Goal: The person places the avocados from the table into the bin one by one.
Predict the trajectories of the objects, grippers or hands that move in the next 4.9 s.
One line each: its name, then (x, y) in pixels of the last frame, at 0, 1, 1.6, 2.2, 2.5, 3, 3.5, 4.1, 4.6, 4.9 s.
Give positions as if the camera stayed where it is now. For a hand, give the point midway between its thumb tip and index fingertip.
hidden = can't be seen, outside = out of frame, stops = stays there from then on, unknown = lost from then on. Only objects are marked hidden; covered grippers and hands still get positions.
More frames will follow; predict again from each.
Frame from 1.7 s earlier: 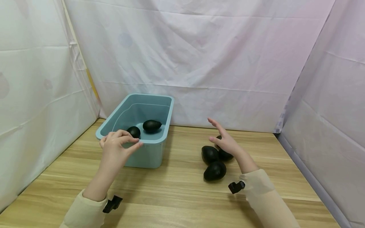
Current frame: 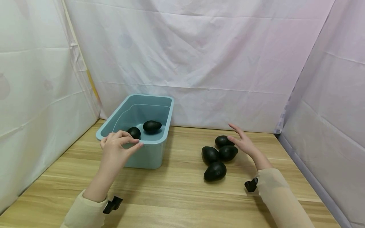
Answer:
right hand: (230, 131) (232, 134) (229, 136) (227, 137) (226, 138) (225, 138) (226, 138) (227, 138) stops

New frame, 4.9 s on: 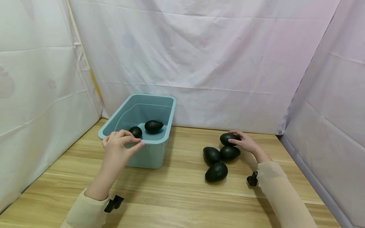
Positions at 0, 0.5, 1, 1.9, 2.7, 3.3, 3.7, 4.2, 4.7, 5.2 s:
dark green avocado: (230, 139) (231, 138) (231, 137) (230, 135) (227, 131) (225, 129) (223, 127) (221, 127) (218, 124) (213, 123)
right hand: (230, 136) (231, 135) (232, 135) (230, 132) (227, 127) (225, 125) (223, 124) (221, 123) (217, 121) (212, 119)

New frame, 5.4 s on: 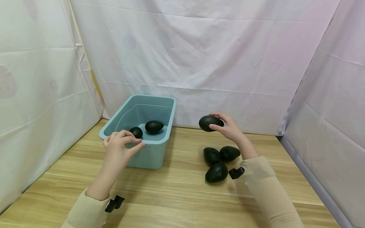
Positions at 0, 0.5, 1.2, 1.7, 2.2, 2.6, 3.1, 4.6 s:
dark green avocado: (211, 124) (205, 122) (196, 123) (191, 122) (185, 121) (181, 121) (175, 121) (160, 124)
right hand: (210, 120) (205, 119) (195, 119) (189, 118) (185, 117) (180, 117) (174, 117) (158, 120)

